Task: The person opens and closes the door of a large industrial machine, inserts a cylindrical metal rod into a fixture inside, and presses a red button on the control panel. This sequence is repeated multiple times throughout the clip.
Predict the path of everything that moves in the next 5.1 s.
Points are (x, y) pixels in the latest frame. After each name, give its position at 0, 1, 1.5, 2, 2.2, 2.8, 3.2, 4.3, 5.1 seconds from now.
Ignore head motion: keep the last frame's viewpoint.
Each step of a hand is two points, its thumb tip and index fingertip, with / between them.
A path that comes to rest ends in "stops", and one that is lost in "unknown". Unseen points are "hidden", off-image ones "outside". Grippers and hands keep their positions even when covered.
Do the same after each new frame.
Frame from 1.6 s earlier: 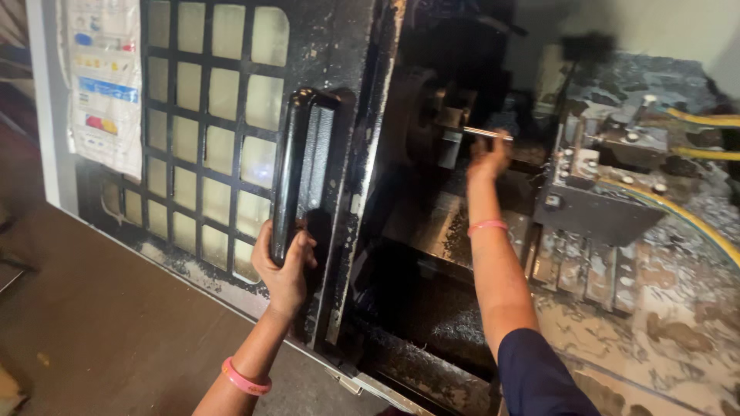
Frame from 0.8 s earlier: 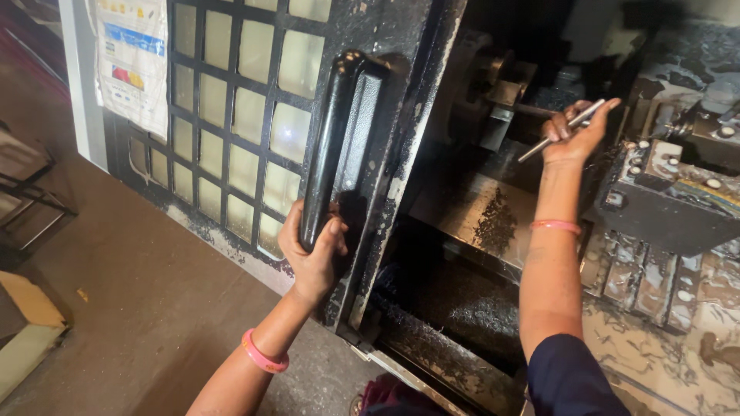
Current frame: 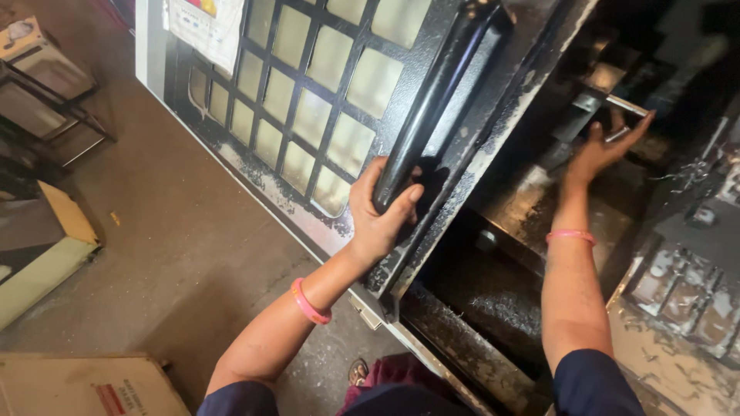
black sliding machine door with grid window: (277, 95) (293, 174) (304, 188) (281, 157) (276, 96) (304, 31) (307, 42) (283, 41) (295, 37)
steel rod with shiny machined end: (595, 148) hidden hidden (583, 170) (603, 162) (592, 151) (595, 142) (633, 105) outside
cylindrical steel rod: (626, 105) hidden hidden hidden (638, 104) (644, 93) (643, 88) (631, 75) (642, 77)
left hand: (418, 187)/(410, 168) (416, 178)/(408, 147) (419, 180)/(407, 143) (416, 186)/(407, 159) (423, 190)/(416, 164) (434, 190)/(427, 172) (436, 187)/(428, 168) (455, 220)/(441, 191) (469, 214)/(460, 186)

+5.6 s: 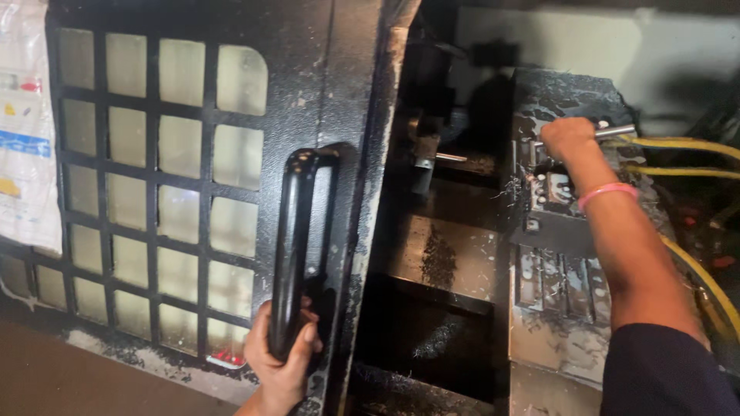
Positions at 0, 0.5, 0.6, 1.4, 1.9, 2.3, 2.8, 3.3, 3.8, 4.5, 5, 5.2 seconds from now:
black sliding machine door with grid window: (127, 202) (132, 202) (130, 204) (105, 206) (83, 207) (117, 221) (161, 219) (192, 237) (201, 242) (176, 264) outside outside
steel rod with shiny machined end: (584, 136) (568, 136) (568, 137) (500, 237) outside outside outside outside outside outside outside outside
left hand: (310, 323)/(300, 304) (302, 322)/(290, 303) (301, 323)/(289, 303) (300, 289)/(290, 268) (275, 270)/(266, 242) (290, 275)/(280, 248) (360, 310)/(334, 265) (421, 356)/(414, 291) (466, 373)/(471, 306) (470, 392)/(467, 323) outside outside
right hand: (555, 141)/(553, 139) (540, 145)/(540, 139) (542, 144)/(540, 139) (482, 244)/(489, 240) outside outside outside outside outside outside outside outside

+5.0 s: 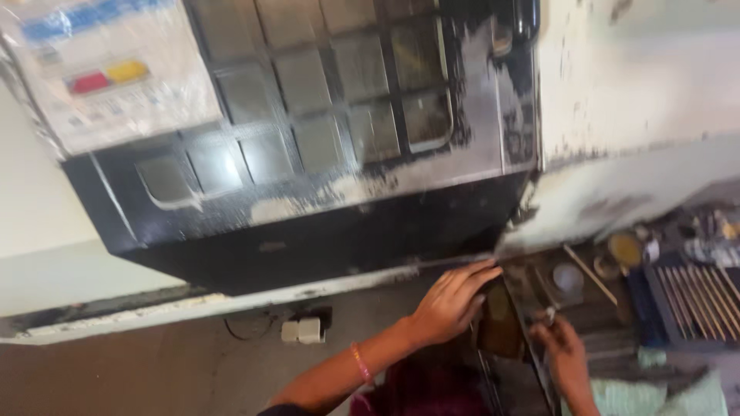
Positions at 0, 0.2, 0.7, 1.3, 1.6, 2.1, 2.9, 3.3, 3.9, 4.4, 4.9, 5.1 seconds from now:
steel rod with shiny machined end: (550, 320) (581, 334) (629, 380) outside outside outside outside (547, 415) (538, 401) (597, 408) (596, 371) (595, 327)
left hand: (478, 298)/(494, 267) (442, 352)/(452, 324) (422, 408)/(422, 383) outside outside/(563, 389) (524, 402)/(524, 374) outside outside outside/(542, 400) (524, 390)/(534, 387) (469, 369)/(474, 362) (446, 370)/(450, 361)
right hand: (539, 328)/(539, 317) (569, 338)/(569, 326) (611, 376)/(615, 365) outside/(604, 414) outside outside (554, 400)/(547, 381) (537, 394)/(530, 375) (540, 388)/(529, 370) (582, 406)/(585, 395) (574, 371)/(579, 358) (575, 332)/(583, 316)

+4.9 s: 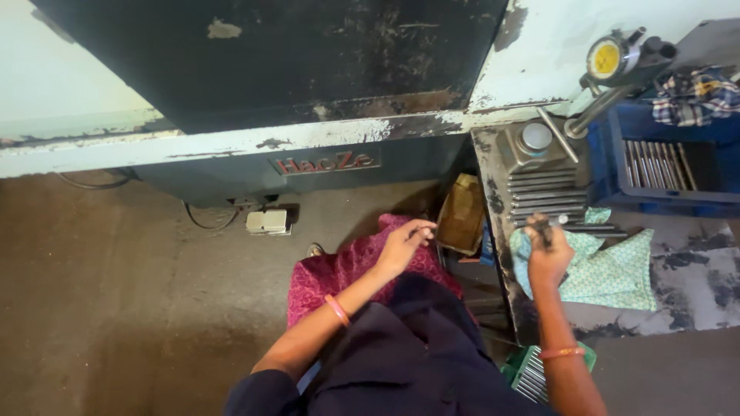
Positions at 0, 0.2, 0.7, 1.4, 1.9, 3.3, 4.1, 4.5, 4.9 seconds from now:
steel rod with shiny machined end: (549, 228) (556, 185) (555, 128) (556, 124) (552, 131) (552, 126) (554, 125) (551, 125) (558, 132)
left hand: (426, 232)/(432, 227) (402, 233)/(407, 226) (322, 133)/(308, 101) (299, 53)/(266, 18) (302, 64)/(273, 21) (362, 256)/(365, 249) (348, 261)/(350, 250) stops
right hand: (528, 230)/(535, 218) (535, 192)/(546, 174) (536, 143)/(549, 126) (537, 139)/(548, 125) (536, 142)/(550, 128) (539, 139)/(553, 124) (537, 138)/(555, 126) (535, 137)/(554, 125) (538, 145)/(554, 137)

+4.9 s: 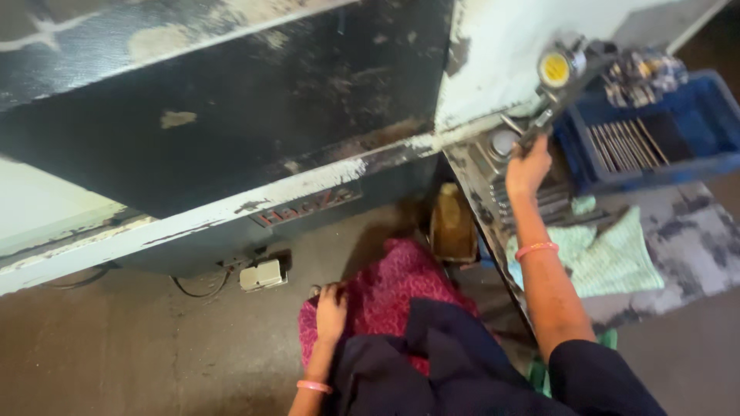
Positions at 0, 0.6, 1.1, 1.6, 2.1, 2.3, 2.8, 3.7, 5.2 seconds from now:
steel rod with shiny machined end: (533, 131) (577, 267) (570, 265) (573, 258) (578, 256) (542, 237) (452, 265) (437, 276) (698, 122)
dark C-shaped snap gauge: hidden (548, 276) (546, 285) (562, 277) (553, 267) (500, 264) (425, 251) (413, 263) (555, 286)
left hand: (344, 294)/(343, 284) (351, 294)/(351, 283) (372, 283)/(373, 270) (413, 279)/(417, 266) (454, 259)/(472, 254) (462, 230)/(498, 244) (404, 231)/(445, 231) (399, 251)/(427, 243) (553, 260)/(561, 273)
right hand: (516, 146)/(530, 136) (562, 273)/(573, 270) (549, 275)/(568, 273) (557, 273)/(571, 267) (555, 267)/(567, 260) (518, 256)/(520, 244) (463, 270)/(454, 259) (445, 271)/(431, 283) (690, 130)/(695, 121)

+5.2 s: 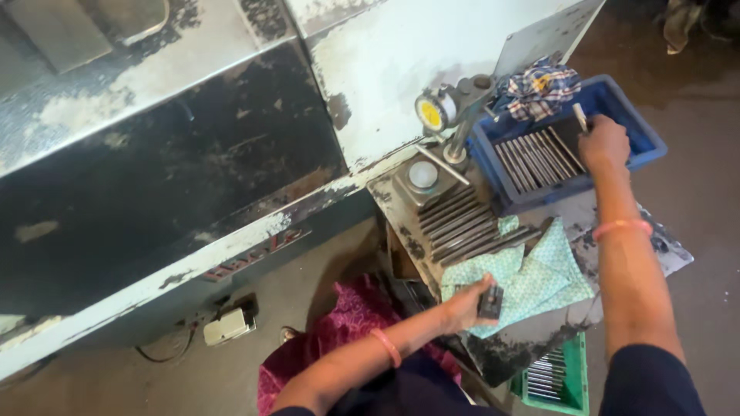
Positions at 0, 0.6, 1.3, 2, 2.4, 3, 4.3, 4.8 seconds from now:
steel rod with shiny machined end: (585, 127) (560, 148) (559, 142) stops
dark cylindrical steel rod: (506, 245) (506, 245) (506, 245) (498, 241) (500, 243) (495, 266) (219, 211) (162, 198)
left hand: (485, 275)/(500, 285) (483, 311)/(477, 287) (337, 304)/(345, 297) (312, 335)/(320, 326) (308, 335)/(319, 330) (312, 326)/(320, 317) (171, 203)/(210, 195) (114, 203)/(155, 189)
right hand: (583, 134)/(586, 125) (566, 137)/(572, 134) (478, 241)/(477, 236) (488, 259)/(474, 245) (493, 263)/(479, 249) (487, 256)/(482, 244) (296, 221)/(293, 216) (260, 197)/(255, 185)

